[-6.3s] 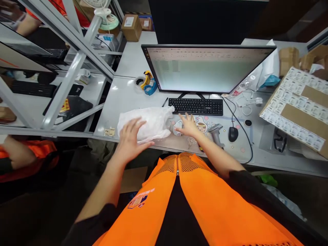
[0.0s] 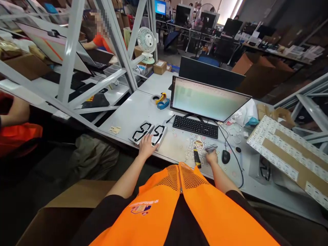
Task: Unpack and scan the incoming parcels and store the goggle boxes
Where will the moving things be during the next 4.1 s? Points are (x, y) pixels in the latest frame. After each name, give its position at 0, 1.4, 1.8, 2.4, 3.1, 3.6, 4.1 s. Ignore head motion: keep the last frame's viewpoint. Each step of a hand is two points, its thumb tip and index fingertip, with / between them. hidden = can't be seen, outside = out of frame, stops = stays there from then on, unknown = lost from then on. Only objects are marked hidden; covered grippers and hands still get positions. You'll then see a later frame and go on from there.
grey barcode scanner: (211, 150) (208, 140) (209, 149) (211, 148) (212, 147) (205, 141) (211, 153)
goggle box: (158, 135) (176, 142) (124, 110) (115, 114) stops
goggle box: (141, 132) (141, 132) (141, 132) (141, 132) (167, 138) (170, 137) (124, 120)
left hand: (156, 142)/(151, 134) (167, 147)/(169, 134) (126, 123)/(117, 110) (130, 122)/(120, 116) (162, 146)/(159, 131) (163, 144)/(161, 130) (129, 122)/(117, 117)
right hand: (208, 152)/(215, 150) (205, 143)/(206, 146) (208, 153)/(211, 152) unknown

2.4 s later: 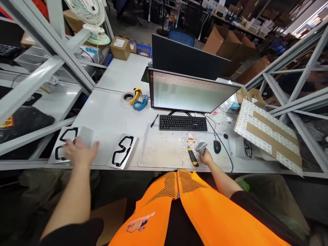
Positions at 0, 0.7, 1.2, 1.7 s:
goggle box: (124, 151) (160, 153) (163, 151) (90, 143)
left hand: (102, 143)/(82, 140) (156, 164)/(148, 149) (157, 161)/(151, 146) (100, 145)/(76, 142)

